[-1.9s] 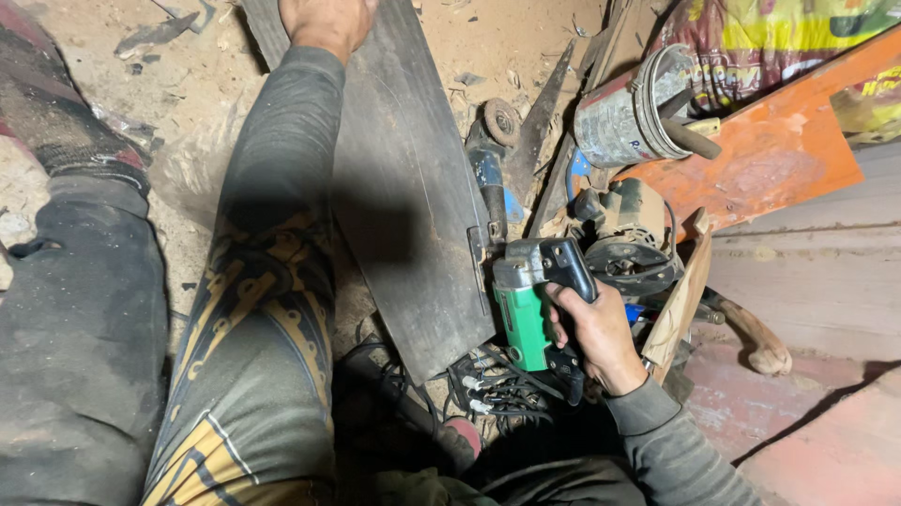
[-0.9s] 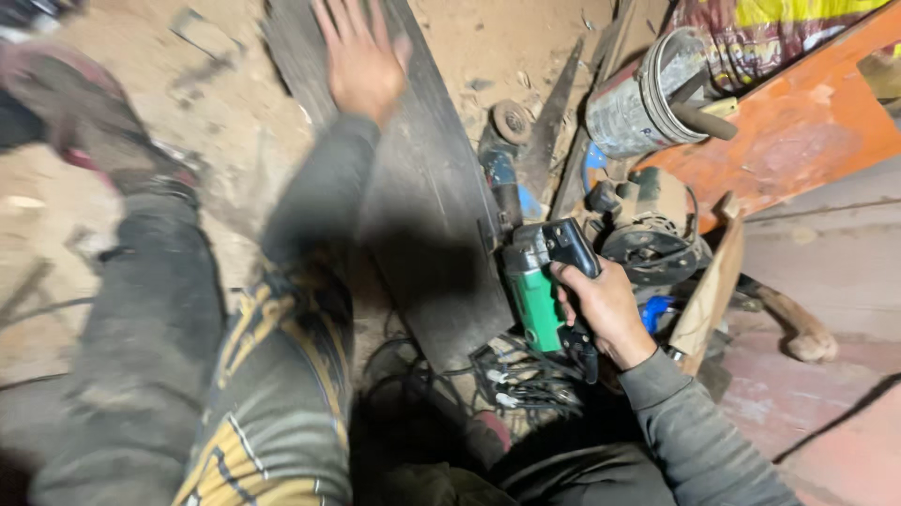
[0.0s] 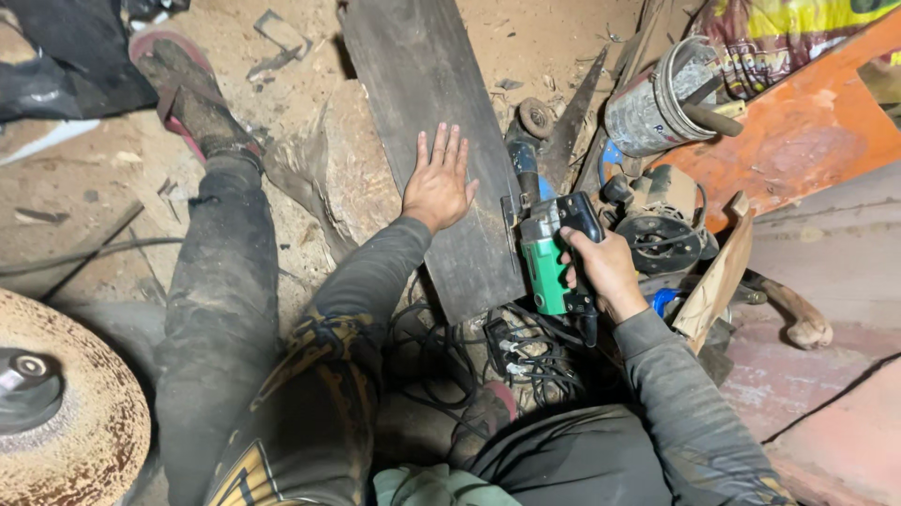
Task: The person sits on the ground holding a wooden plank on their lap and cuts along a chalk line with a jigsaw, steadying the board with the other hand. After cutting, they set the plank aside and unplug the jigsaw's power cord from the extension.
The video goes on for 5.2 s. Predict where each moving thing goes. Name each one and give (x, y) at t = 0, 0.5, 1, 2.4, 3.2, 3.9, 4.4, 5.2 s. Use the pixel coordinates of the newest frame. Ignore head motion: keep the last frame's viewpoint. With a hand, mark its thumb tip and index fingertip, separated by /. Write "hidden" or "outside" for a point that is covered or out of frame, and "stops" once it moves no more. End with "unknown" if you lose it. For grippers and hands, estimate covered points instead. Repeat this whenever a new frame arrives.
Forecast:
green and black jigsaw: (558, 250) (559, 249) (559, 244) (558, 232) (556, 226) (554, 220) (554, 217) (553, 208)
right hand: (566, 233)/(565, 243) (568, 233)/(570, 246) (571, 226)/(575, 240) (569, 212)/(572, 225) (568, 205)/(570, 218) (566, 199)/(571, 212) (566, 195)/(568, 206) (563, 186)/(567, 199)

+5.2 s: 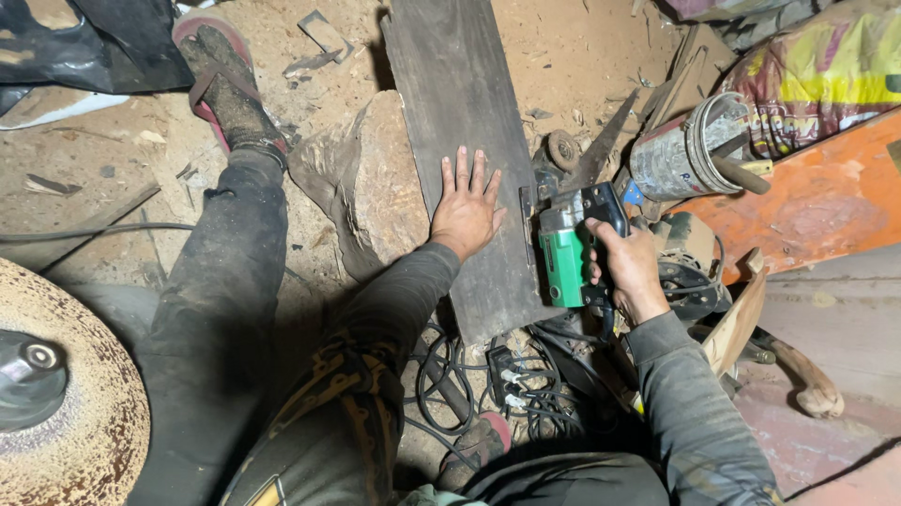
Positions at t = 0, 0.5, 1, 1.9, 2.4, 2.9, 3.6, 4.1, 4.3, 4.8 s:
green and black jigsaw: (576, 243) (574, 239) (573, 233) (574, 227) (575, 224) (574, 221) (573, 215) (572, 211) (572, 207) (570, 203)
right hand: (590, 222)/(592, 236) (590, 218)/(592, 231) (590, 212)/(593, 223) (588, 206)/(591, 214) (590, 203)/(589, 213) (589, 198)/(587, 206) (590, 191)/(584, 202) (589, 185)/(587, 196) (590, 183)/(585, 191) (590, 179)/(585, 189)

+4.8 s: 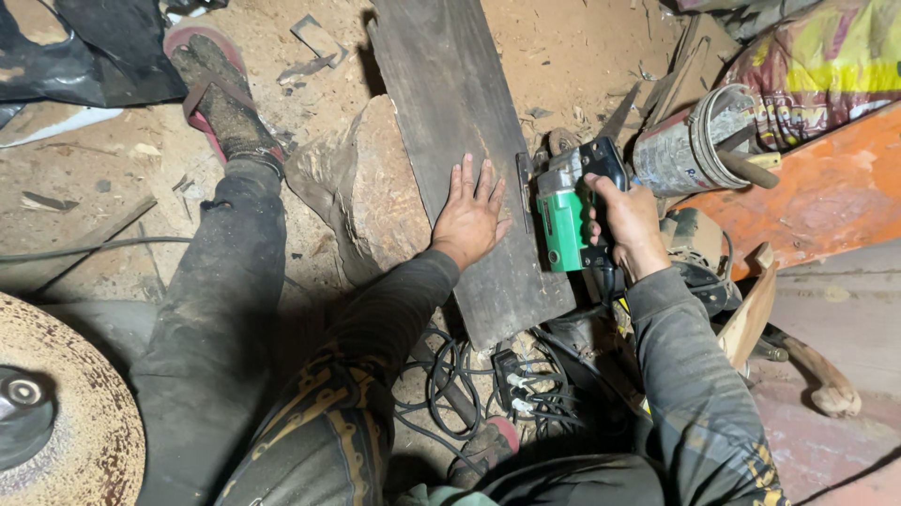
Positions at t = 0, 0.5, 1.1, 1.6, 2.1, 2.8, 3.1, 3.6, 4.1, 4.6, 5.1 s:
dark wooden plank: (463, 157) (462, 158) (462, 158) (461, 156) (462, 156) (461, 155) (458, 152) (457, 151) (465, 151) (401, 170) (370, 185)
green and black jigsaw: (573, 204) (572, 199) (572, 194) (571, 190) (570, 184) (571, 176) (568, 161) (777, 345) (749, 416) (642, 413) (479, 452)
left hand: (508, 222)/(502, 178) (509, 223)/(503, 179) (509, 224)/(502, 180) (510, 224)/(503, 179) (510, 225)/(503, 181) (511, 227)/(503, 182) (509, 227)/(501, 181) (492, 229)/(488, 190) (478, 300)/(473, 297) (317, 278)/(326, 277) (235, 267)/(244, 257)
right hand: (592, 179)/(588, 189) (590, 174)/(587, 188) (590, 168)/(587, 180) (588, 162)/(589, 176) (589, 158)/(587, 171) (587, 148)/(588, 165) (588, 132)/(591, 153) (818, 370)/(790, 362) (782, 439)/(768, 426) (662, 435)/(657, 431) (496, 470)/(506, 448)

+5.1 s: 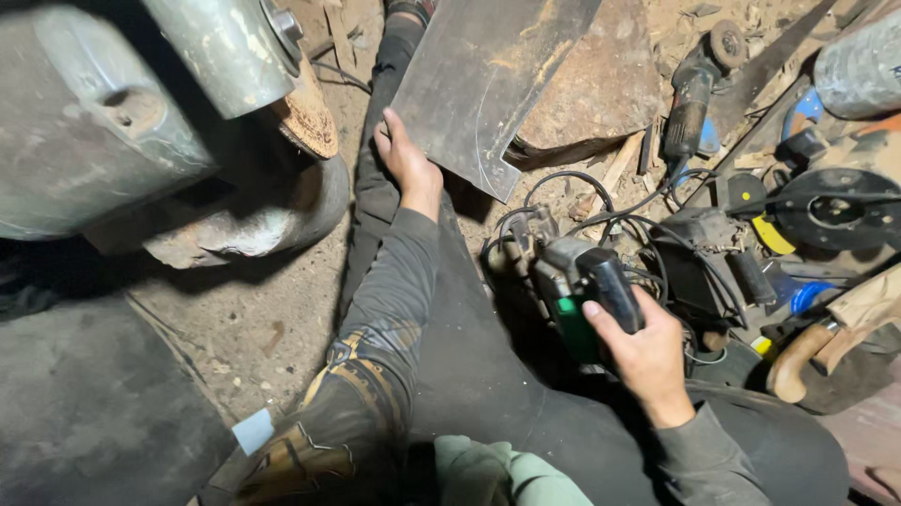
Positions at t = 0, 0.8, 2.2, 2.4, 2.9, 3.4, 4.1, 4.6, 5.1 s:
dark wooden plank: (514, 49) (509, 66) (516, 40) (521, 42) (511, 59) (517, 56) outside outside outside
green and black jigsaw: (574, 292) (551, 253) (545, 241) (547, 245) (551, 247) (553, 245) (565, 212) (561, 216) (558, 218)
left hand: (385, 108)/(391, 107) (400, 105)/(400, 97) (405, 122)/(404, 117) (405, 123)/(402, 114) (415, 118)/(404, 110) (413, 122)/(408, 120) (424, 102)/(405, 106) (425, 109)/(427, 120) (424, 99)/(420, 106)
right hand: (589, 306)/(601, 298) (560, 270)/(578, 264) (554, 267)/(571, 261) (553, 270)/(574, 265) (559, 269)/(576, 260) (562, 259)/(576, 245) (569, 219)/(582, 200) (563, 227)/(573, 215) (563, 231)/(575, 218)

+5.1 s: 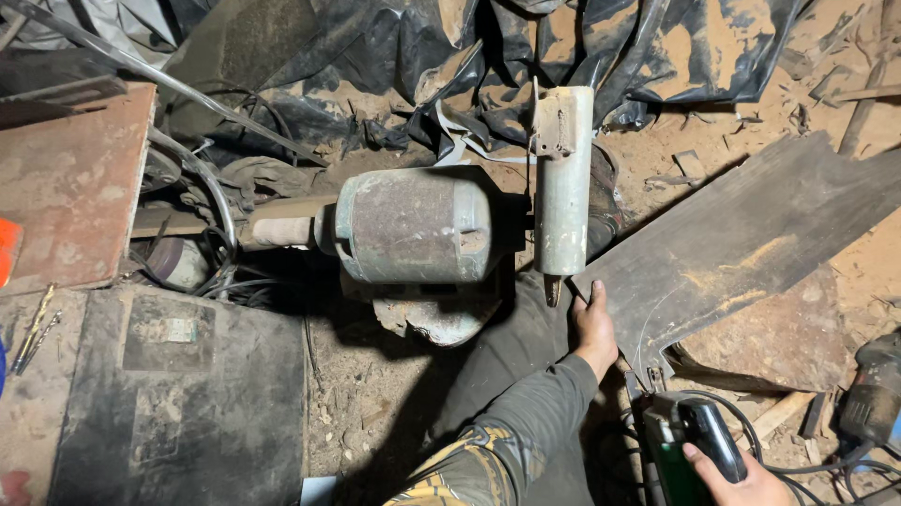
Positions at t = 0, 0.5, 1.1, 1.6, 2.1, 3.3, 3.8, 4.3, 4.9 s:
dark wooden plank: (743, 236) (740, 238) (737, 250) (724, 262) (717, 270) hidden hidden hidden hidden
green and black jigsaw: (687, 436) (693, 440) (693, 456) (698, 456) (699, 456) (692, 446) (690, 439) (689, 433) (685, 427)
right hand: (691, 453)/(706, 445) (698, 458)/(713, 456) (701, 467)/(718, 495) (706, 474)/(719, 497) (710, 472)/(723, 495) (702, 460)/(717, 481) (696, 452)/(713, 474) (696, 444)/(710, 467) (694, 434)/(708, 461)

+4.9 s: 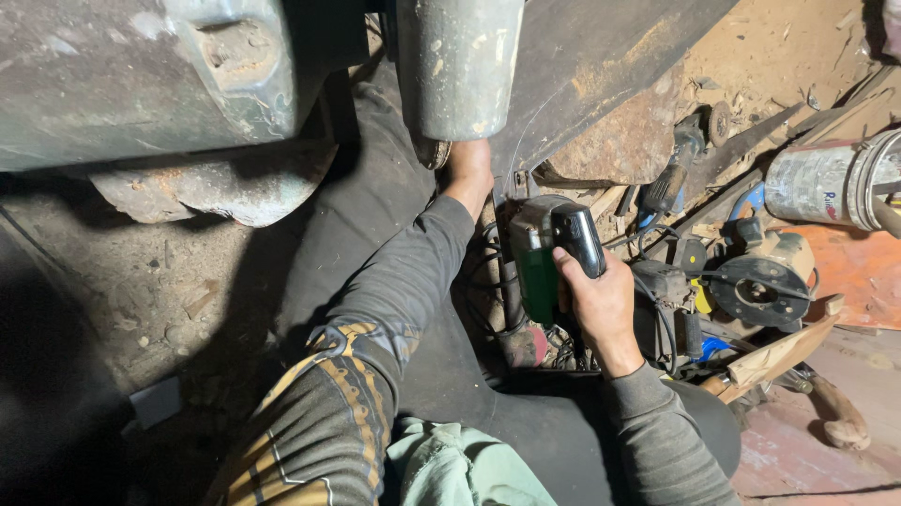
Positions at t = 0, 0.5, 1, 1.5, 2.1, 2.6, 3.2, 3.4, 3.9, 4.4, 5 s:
dark wooden plank: hidden hidden hidden (592, 69) (585, 79) (584, 78) (583, 75) (581, 75) (580, 63) (584, 67) (556, 101)
green and black jigsaw: (549, 246) (549, 243) (550, 241) (555, 272) (552, 268) (549, 265) (551, 258) (552, 255) (553, 251) (555, 253) (554, 286)
right hand: (558, 253)/(566, 272) (559, 248)/(565, 266) (560, 242)/(565, 262) (566, 277)/(571, 292) (561, 274)/(568, 289) (558, 268)/(562, 284) (561, 259)/(565, 276) (561, 255)/(565, 274) (563, 252)/(570, 274) (561, 255)/(571, 279) (561, 294)/(570, 306)

